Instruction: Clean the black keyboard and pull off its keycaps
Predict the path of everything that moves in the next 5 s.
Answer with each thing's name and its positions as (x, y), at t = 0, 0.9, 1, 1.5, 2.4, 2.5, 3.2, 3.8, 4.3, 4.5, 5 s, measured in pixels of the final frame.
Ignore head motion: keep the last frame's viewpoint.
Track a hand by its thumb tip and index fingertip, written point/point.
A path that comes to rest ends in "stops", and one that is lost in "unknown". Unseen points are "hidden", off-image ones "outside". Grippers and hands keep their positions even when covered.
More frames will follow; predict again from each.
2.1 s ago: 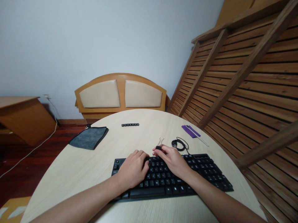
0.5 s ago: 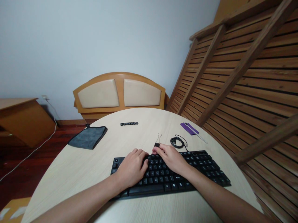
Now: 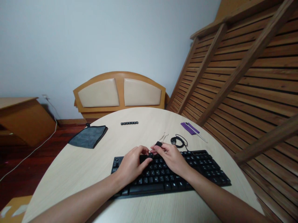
black keycap: (150, 155) (150, 154) (150, 154) (151, 156) (148, 141) (145, 131) (140, 123) stops
left hand: (150, 158)/(149, 154) (148, 156)/(151, 153) (148, 157)/(152, 153) (150, 160)/(156, 156) (147, 142)/(150, 140) (144, 133)/(146, 131) (139, 123)/(141, 122) stops

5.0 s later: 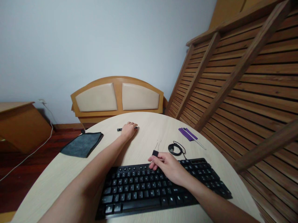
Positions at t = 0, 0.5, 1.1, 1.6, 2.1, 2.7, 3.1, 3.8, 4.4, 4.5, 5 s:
black keycap: hidden hidden hidden hidden hidden (148, 169) (145, 169) (146, 170) (148, 173) (148, 172) (141, 135)
left hand: (136, 129)/(137, 126) (136, 129)/(137, 128) (145, 157)/(147, 150) (147, 176)/(151, 169) (147, 175)/(151, 171) (149, 171)/(148, 162) (148, 169)/(148, 164) (147, 170)/(149, 165) (149, 173)/(151, 168) (148, 172)/(150, 167) (141, 136)/(142, 132)
right hand: (150, 157)/(148, 164) (150, 157)/(148, 163) (154, 155)/(154, 161) (152, 158)/(155, 166) (154, 157)/(156, 165) (151, 156)/(150, 161) (150, 156)/(147, 160) (149, 156)/(147, 161) (147, 159)/(147, 165) stops

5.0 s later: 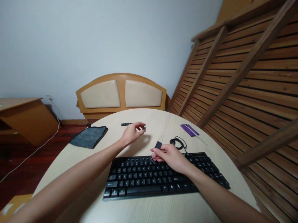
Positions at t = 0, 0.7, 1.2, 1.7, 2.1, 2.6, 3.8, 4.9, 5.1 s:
wire keycap puller with black handle: (158, 146) (156, 149) (157, 149) (167, 140) (173, 138) (167, 141) (158, 146) (162, 141) (158, 145)
black keyboard: (165, 176) (165, 176) (165, 176) (165, 176) (165, 176) (160, 176) (155, 173) stops
left hand: (144, 130)/(145, 127) (142, 124)/(143, 123) (141, 124)/(143, 123) (141, 124)/(142, 122) (152, 137)/(153, 132) (159, 169)/(155, 158) (152, 167)/(151, 157) (150, 159)/(149, 152) (151, 157)/(151, 152)
right hand: (150, 149)/(151, 157) (149, 153)/(150, 162) (149, 153)/(149, 158) (161, 142)/(160, 146) (166, 140)/(166, 144) (162, 144)/(161, 148) (154, 149)/(155, 154) (156, 144)/(155, 147) (152, 147)/(151, 151)

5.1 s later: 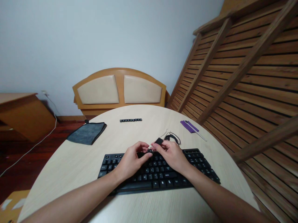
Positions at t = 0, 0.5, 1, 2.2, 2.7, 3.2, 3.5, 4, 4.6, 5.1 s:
wire keycap puller with black handle: (159, 141) (159, 140) (161, 139) (163, 136) (167, 134) (164, 137) stops
black keycap: (150, 151) (151, 152) (151, 151) (153, 147) (148, 119) (144, 119) stops
left hand: (151, 153)/(151, 148) (151, 154)/(151, 151) (149, 152)/(155, 149) (151, 149)/(155, 145) (147, 120)/(148, 118) (144, 120)/(145, 119) (143, 120)/(144, 119) (143, 120)/(143, 118) (134, 116)/(136, 114) (132, 124)/(133, 123)
right hand: (153, 144)/(151, 148) (153, 143)/(152, 148) (154, 142)/(151, 145) (158, 137)/(155, 139) (162, 136)/(162, 139) (159, 139)/(159, 144) stops

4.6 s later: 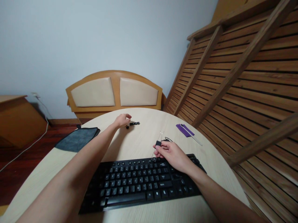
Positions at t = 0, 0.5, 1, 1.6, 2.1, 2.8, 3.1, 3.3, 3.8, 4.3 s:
left hand: (129, 120)/(131, 118) (127, 128)/(128, 127) (129, 129)/(132, 130) (130, 129)/(131, 130) (130, 128)/(130, 126) (129, 124)/(129, 123) (128, 125)/(129, 124) (128, 125)/(128, 124) (131, 124)/(132, 122) (131, 124)/(132, 123)

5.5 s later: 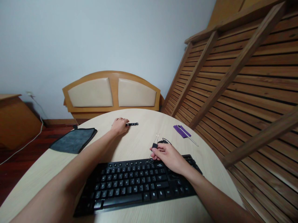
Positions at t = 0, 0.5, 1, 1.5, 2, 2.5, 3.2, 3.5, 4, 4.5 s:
wire keycap puller with black handle: (155, 146) (155, 146) (155, 146) (155, 146) (155, 146) (153, 141) (151, 149) (151, 150) (150, 152) (155, 145)
left hand: (129, 126)/(129, 123) (129, 125)/(130, 125) (133, 126)/(134, 122) (136, 125)/(138, 124) (136, 126)/(137, 121) (148, 167)/(147, 159) (144, 168)/(145, 161) (144, 168)/(145, 161) (144, 167)/(145, 161) (144, 165)/(144, 159)
right hand: (151, 149)/(151, 154) (150, 149)/(151, 155) (151, 148)/(151, 154) (151, 148)/(152, 155) (151, 149)/(152, 155) (149, 144)/(151, 145) (148, 151)/(148, 153) (150, 151)/(149, 154) (149, 154)/(149, 156) (151, 147)/(154, 151)

